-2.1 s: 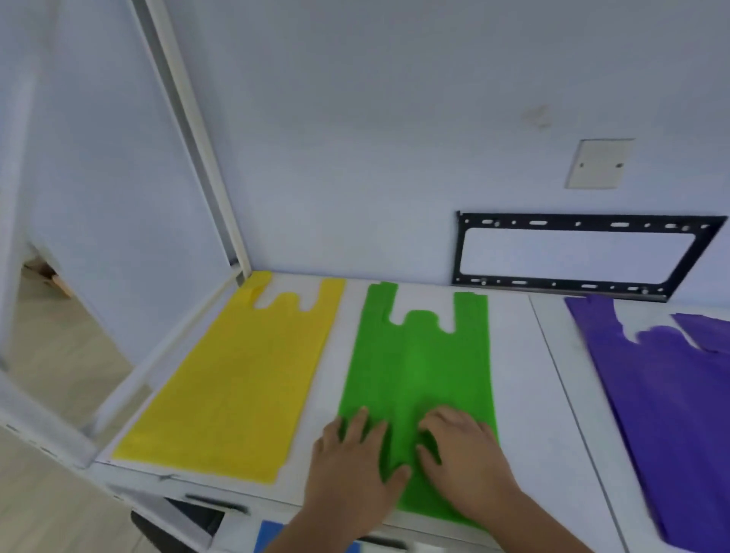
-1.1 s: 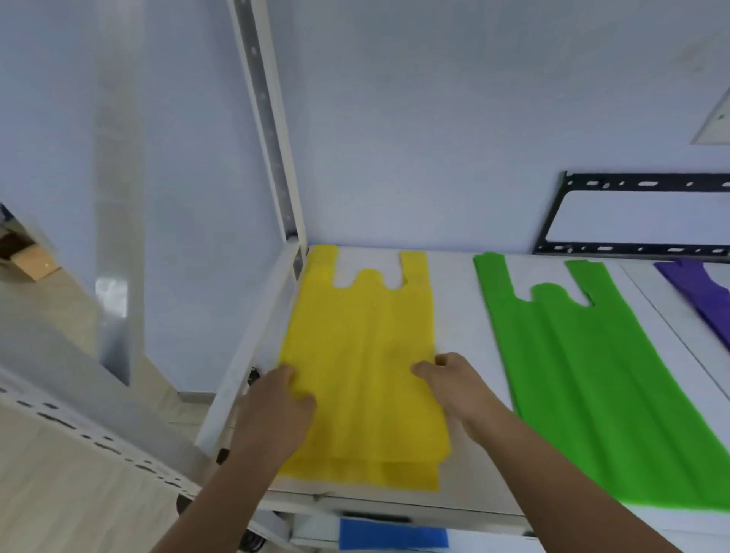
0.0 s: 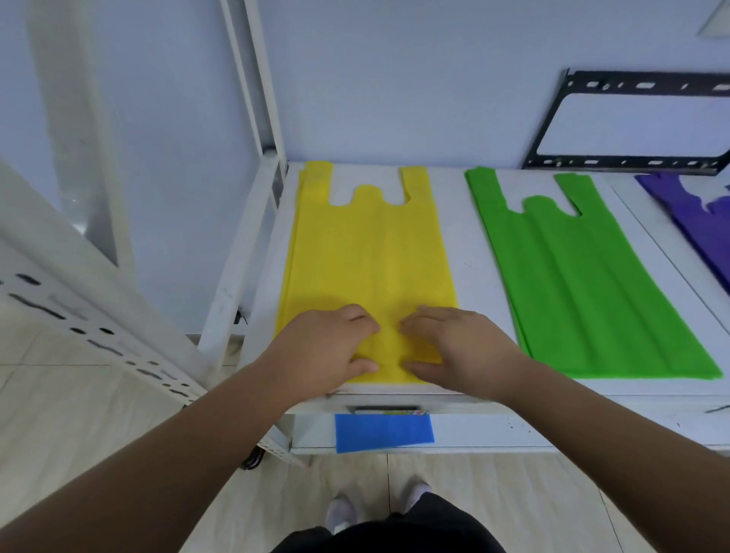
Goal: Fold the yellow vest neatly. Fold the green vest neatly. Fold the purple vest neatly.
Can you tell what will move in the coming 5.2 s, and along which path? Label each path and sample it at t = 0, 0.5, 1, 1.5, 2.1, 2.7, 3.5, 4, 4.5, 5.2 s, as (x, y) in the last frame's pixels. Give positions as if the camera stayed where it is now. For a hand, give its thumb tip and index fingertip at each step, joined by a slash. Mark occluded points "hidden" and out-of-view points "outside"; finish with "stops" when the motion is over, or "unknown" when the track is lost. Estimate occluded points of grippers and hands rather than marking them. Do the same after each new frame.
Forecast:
yellow vest bag stack: (367, 274) (367, 270) (366, 271) (365, 275) (441, 195) stops
green vest bag stack: (576, 279) (576, 279) (576, 279) (576, 279) (576, 279) (633, 274) outside stops
purple vest bag stack: (701, 228) (701, 228) (701, 228) (701, 228) (701, 228) (701, 228) (701, 228) outside outside outside
left hand: (379, 359)/(381, 320) (379, 352)/(369, 325) (334, 357)/(360, 332) (364, 381)/(362, 361) (502, 325)/(491, 309) (549, 287)/(541, 303) outside outside outside (703, 204)/(693, 201)
right hand: (406, 369)/(402, 334) (401, 345)/(406, 344) (398, 367)/(407, 326) (400, 381)/(404, 345) (641, 294)/(655, 281) (648, 294)/(656, 291) outside outside outside outside

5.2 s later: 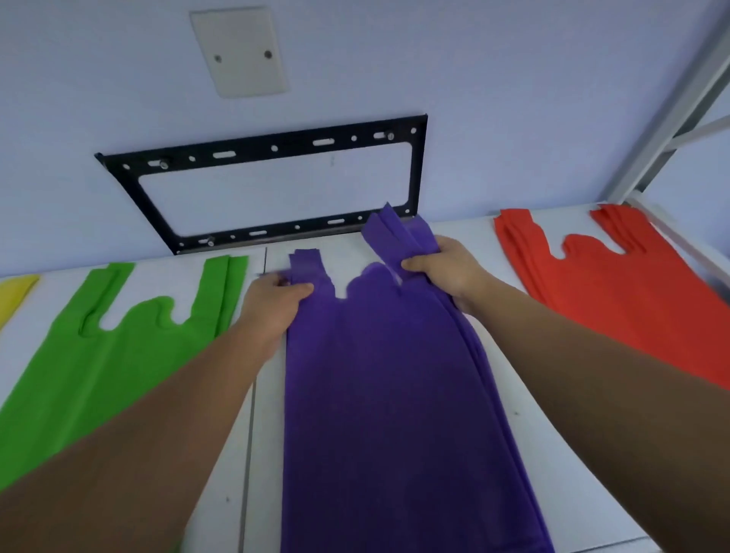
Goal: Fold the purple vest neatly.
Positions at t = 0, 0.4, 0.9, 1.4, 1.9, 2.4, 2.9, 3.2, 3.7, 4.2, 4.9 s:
purple vest bag stack: (394, 405) (392, 400) (390, 395) (389, 394) (387, 393) (393, 392) (393, 391) (389, 392) stops
left hand: (312, 289)/(310, 283) (302, 279)/(301, 272) (305, 262)/(308, 241) (308, 275)/(309, 273) (313, 268)/(312, 267) (343, 331)/(323, 286) stops
right hand: (406, 268)/(405, 256) (440, 260)/(450, 265) (425, 257)/(416, 242) (433, 262)/(449, 259) (442, 264)/(453, 256) (410, 279)/(440, 271) (444, 264)/(438, 271) (445, 247)/(448, 256) (428, 255)/(422, 263) (476, 239)/(476, 241) (421, 262)/(410, 250)

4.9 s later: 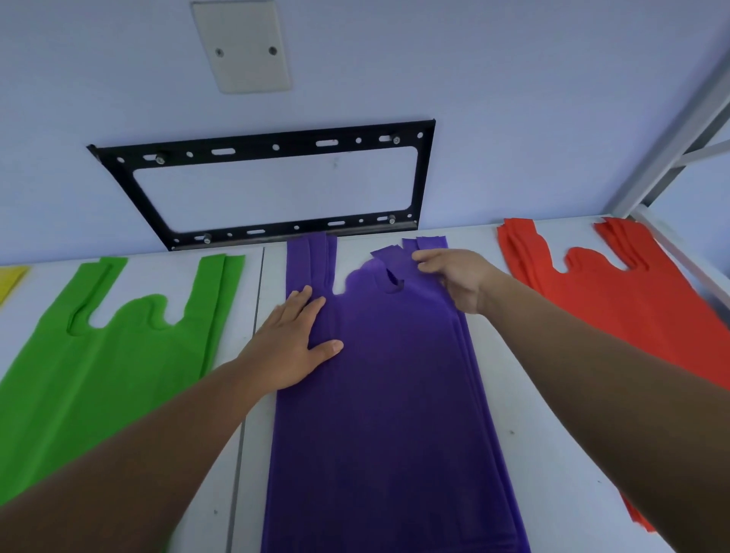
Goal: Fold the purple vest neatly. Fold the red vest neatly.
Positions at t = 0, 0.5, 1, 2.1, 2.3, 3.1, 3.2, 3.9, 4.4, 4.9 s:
purple vest bag stack: (382, 399) (380, 401) (366, 367) stops
red vest bag stack: (644, 325) (644, 325) (644, 325) (632, 381) (605, 374) (619, 375) (611, 370) stops
left hand: (340, 339)/(322, 292) (340, 340)/(321, 293) (350, 336)/(330, 295) (556, 287)/(517, 278) (524, 251)/(498, 251) (530, 267)/(510, 232) (586, 324)/(551, 285) (662, 476)/(625, 403) outside outside
right hand: (422, 271)/(411, 258) (459, 263)/(452, 255) (594, 311)/(586, 307) (659, 274)/(651, 264) (618, 248)/(611, 240) (622, 268)/(615, 250) (628, 295)/(619, 275) (682, 412)/(664, 368) outside outside

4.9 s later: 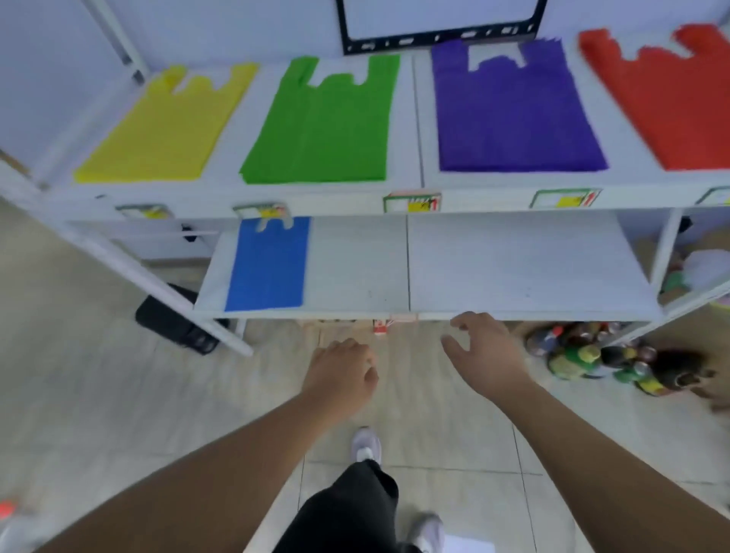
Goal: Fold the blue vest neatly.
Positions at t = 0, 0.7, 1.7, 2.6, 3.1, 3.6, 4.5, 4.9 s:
blue vest bag: (269, 265) (269, 265) (270, 265) (269, 263) (267, 245) (258, 246) (253, 228) (251, 207)
left hand: (373, 367)/(375, 362) (223, 348)/(222, 349) (248, 316)/(244, 293) (235, 285)/(243, 295) (234, 262)/(240, 259) (223, 266)/(231, 263) (214, 238)/(220, 231) (205, 220)/(210, 211)
right hand: (446, 337)/(451, 325) (297, 348)/(309, 344) (297, 311)/(291, 308) (303, 295)/(295, 299) (302, 264)/(293, 257) (294, 270)/(284, 262) (281, 229)/(272, 225) (281, 213)/(275, 201)

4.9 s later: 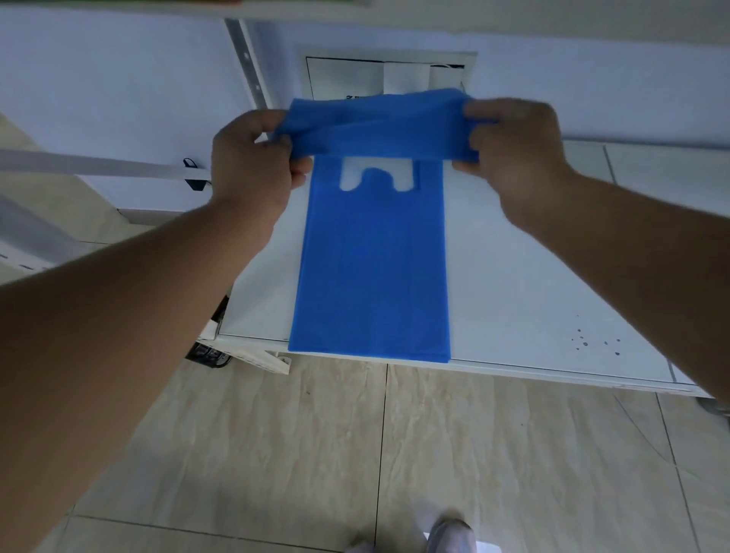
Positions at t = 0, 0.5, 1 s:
blue vest bag: (376, 125) (375, 253) (375, 260)
left hand: (277, 144)/(295, 118) (295, 316)/(305, 300) (303, 331)/(306, 316)
right hand: (475, 145)/(460, 112) (444, 315)/(427, 297) (443, 349)/(444, 344)

